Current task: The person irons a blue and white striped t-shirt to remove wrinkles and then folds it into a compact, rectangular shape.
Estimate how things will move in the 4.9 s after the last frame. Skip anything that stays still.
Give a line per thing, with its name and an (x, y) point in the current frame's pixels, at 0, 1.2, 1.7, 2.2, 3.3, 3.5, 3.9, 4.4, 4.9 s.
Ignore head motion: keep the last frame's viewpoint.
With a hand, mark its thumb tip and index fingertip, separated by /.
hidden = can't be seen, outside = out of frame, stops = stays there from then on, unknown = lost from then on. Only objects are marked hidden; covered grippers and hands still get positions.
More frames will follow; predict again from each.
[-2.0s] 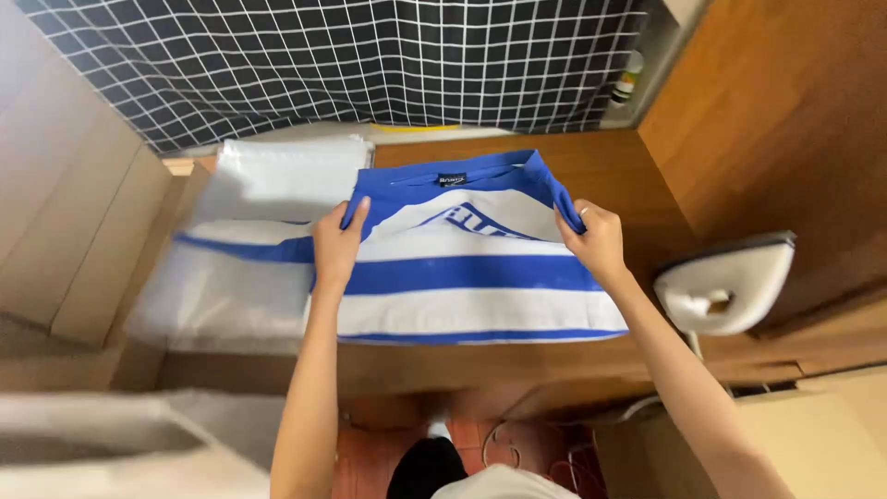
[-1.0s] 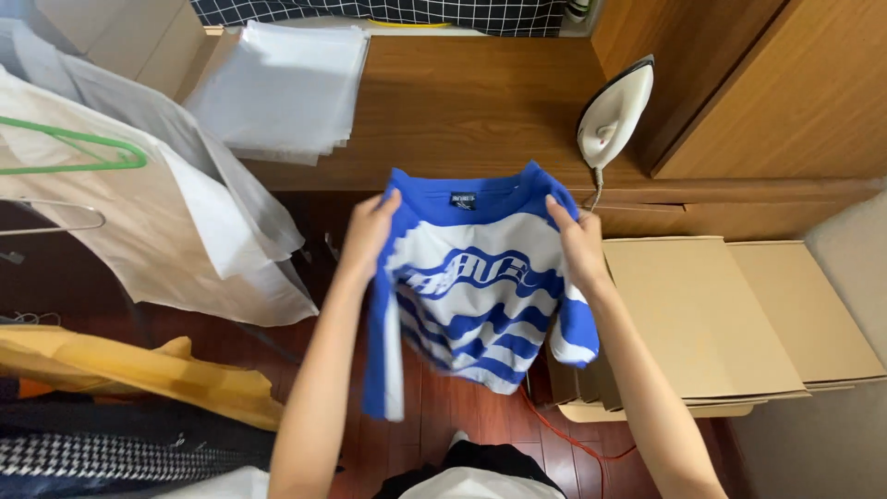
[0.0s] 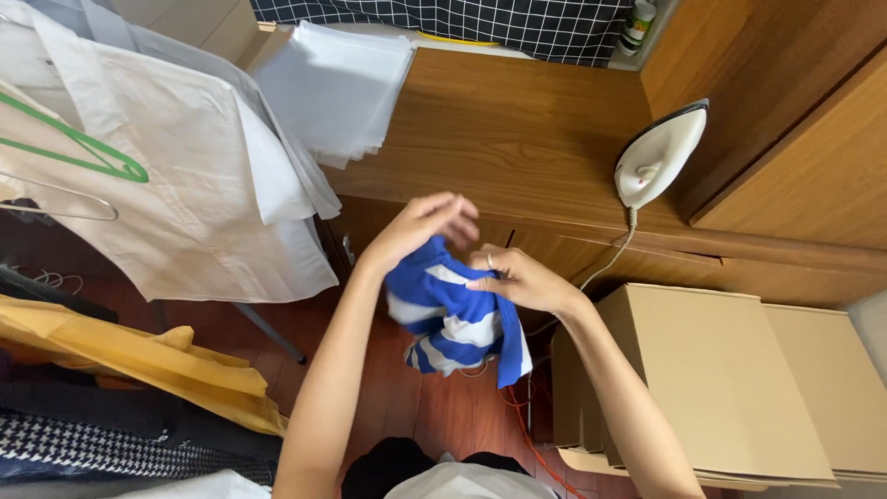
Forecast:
blue and white striped t-shirt: (457, 312) (472, 345) (464, 323) (455, 251) (473, 135) (480, 128) (481, 130) stops
left hand: (461, 200)/(477, 212) (494, 281)/(496, 257) (429, 236)/(429, 244) (355, 169)/(357, 182) (403, 39)/(400, 46) (410, 27)/(407, 33) (425, 25)/(420, 27) (446, 61)/(438, 43) (456, 64)/(450, 54)
right hand: (469, 288)/(467, 284) (473, 273)/(482, 271) (516, 257)/(512, 252) (598, 204)/(602, 209) (571, 81)/(571, 72) (570, 64)/(569, 56) (560, 52)/(566, 45) (536, 79)/(540, 62) (517, 83)/(523, 71)

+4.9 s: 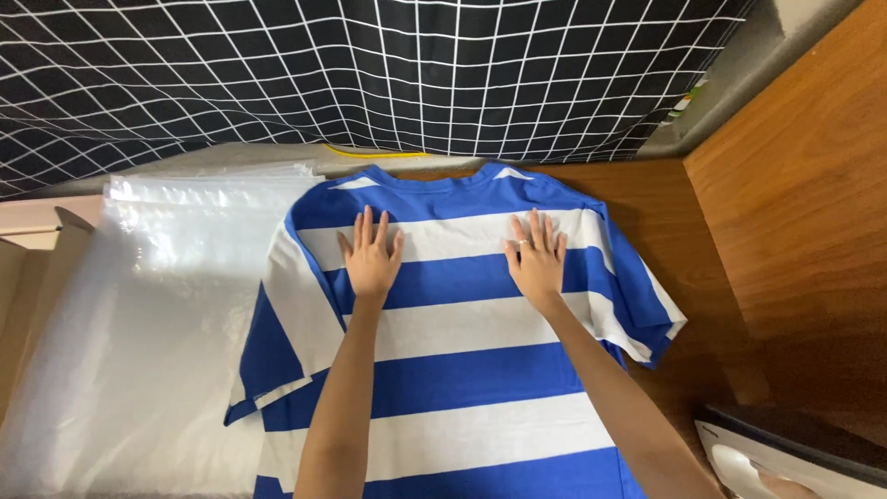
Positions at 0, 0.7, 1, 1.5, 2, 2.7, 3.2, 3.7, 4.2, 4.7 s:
blue and white striped t-shirt: (457, 340) (461, 338) (466, 336) (461, 331) (449, 336) (449, 336) (449, 336) (451, 338) (445, 342) (434, 337)
left hand: (400, 234)/(387, 213) (398, 229)/(384, 208) (396, 229)/(383, 208) (394, 229)/(380, 208) (393, 229)/(380, 209) (399, 287)/(366, 275) (336, 312)/(311, 297) (166, 285)/(147, 283) (233, 295)/(209, 282) (209, 283)/(195, 259)
right hand: (507, 245)/(513, 219) (557, 215)/(587, 217) (576, 213)/(605, 208) (646, 220)/(666, 205) (618, 252)/(631, 231) (480, 294)/(490, 269) stops

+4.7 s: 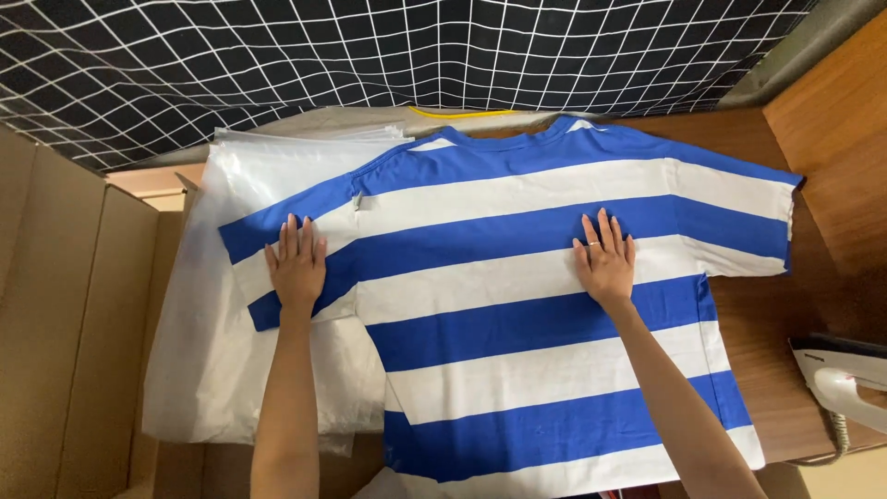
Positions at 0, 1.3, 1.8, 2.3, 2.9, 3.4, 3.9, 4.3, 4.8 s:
left hand: (324, 240)/(309, 219) (481, 229)/(473, 202) (437, 174)/(422, 153) (487, 207)/(475, 178) (496, 269)/(486, 242) (440, 310)/(420, 290) (451, 386)/(427, 367) (550, 431)/(536, 401) (465, 456)/(441, 434)
right hand: (576, 243)/(584, 218) (527, 235)/(529, 205) (599, 160)/(609, 135) (543, 202)/(545, 174) (535, 263)/(539, 234) (650, 285)/(669, 258) (655, 355)/(666, 328) (554, 428)/(561, 402) (704, 440)/(718, 404)

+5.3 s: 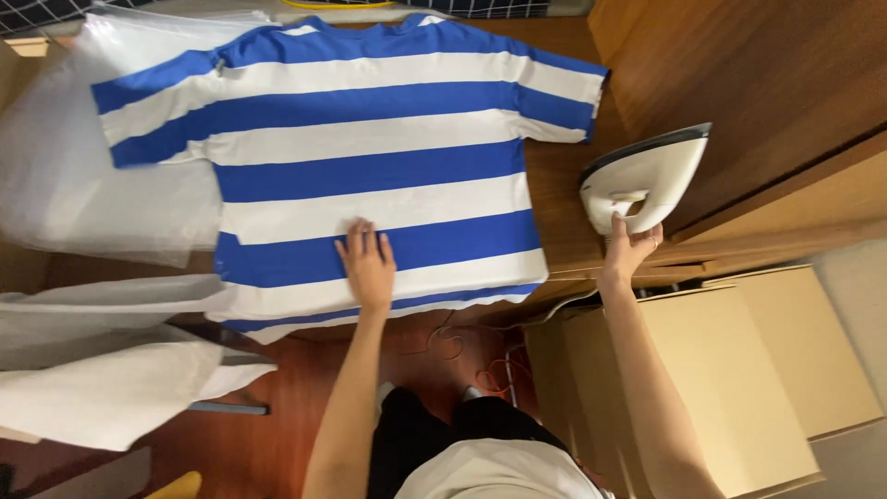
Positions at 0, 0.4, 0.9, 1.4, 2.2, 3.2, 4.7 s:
white corded clothes iron: (642, 180) (620, 183) (439, 255) (379, 241) (552, 247) (397, 229) (417, 167)
left hand: (384, 234)/(375, 224) (388, 238)/(376, 225) (354, 230)/(355, 222) (341, 217)/(338, 201) (356, 214)/(344, 194) (350, 213)/(340, 197) (320, 171)/(308, 159)
right hand: (607, 214)/(654, 223) (617, 182)/(616, 195) (415, 228)/(420, 231) (352, 213)/(359, 216) (551, 214)/(552, 221) (375, 200)/(395, 200) (394, 136)/(401, 141)

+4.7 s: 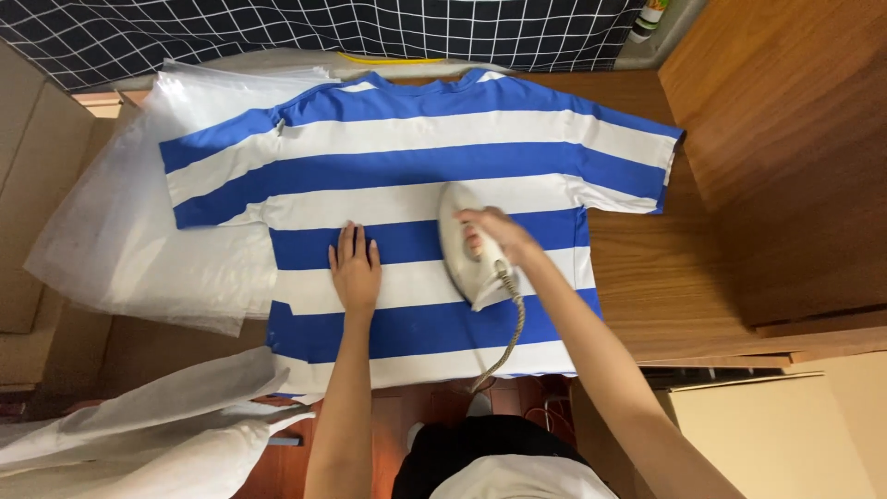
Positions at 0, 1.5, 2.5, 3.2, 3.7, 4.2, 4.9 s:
white corded clothes iron: (474, 245) (495, 168) (426, 120) (514, 115) (472, 99) (507, 103) (414, 149)
left hand: (373, 242)/(361, 228) (368, 173)/(358, 154) (395, 116)/(394, 97) (396, 113)/(385, 100) (451, 103)/(454, 87) (452, 100)/(453, 85) (389, 138)/(391, 120)
right hand: (454, 218)/(460, 221) (486, 133)/(494, 142) (411, 92)/(420, 104) (521, 77)/(527, 92) (463, 67)/(470, 80) (517, 60)/(521, 81) (394, 117)/(408, 129)

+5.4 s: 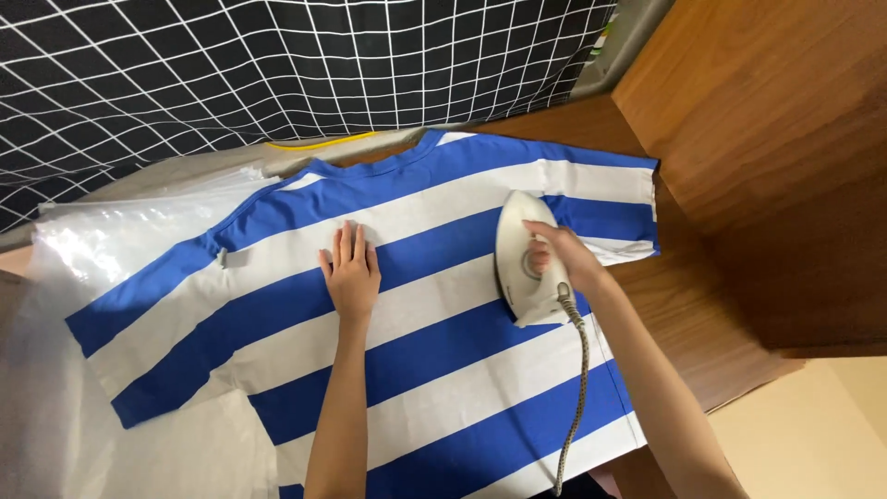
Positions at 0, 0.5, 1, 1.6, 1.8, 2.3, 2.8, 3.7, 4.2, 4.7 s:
white corded clothes iron: (531, 259) (577, 288) (678, 267) (649, 215) (630, 199) (643, 193) (694, 203) (653, 198) (696, 265) (601, 383)
left hand: (369, 248)/(361, 227) (409, 255)/(394, 235) (537, 232)/(524, 214) (559, 200)/(551, 179) (551, 189)/(548, 171) (561, 185)/(556, 162) (560, 184)/(556, 164) (561, 184)/(554, 163) (520, 234)/(513, 215) (483, 317)/(472, 298)
right hand: (521, 223)/(532, 234) (554, 252)/(563, 262) (650, 238)/(657, 245) (627, 185)/(630, 196) (608, 169)/(609, 181) (626, 166)/(629, 176) (667, 169)/(671, 184) (639, 166)/(641, 177) (671, 236)/(670, 242) (571, 366)/(567, 354)

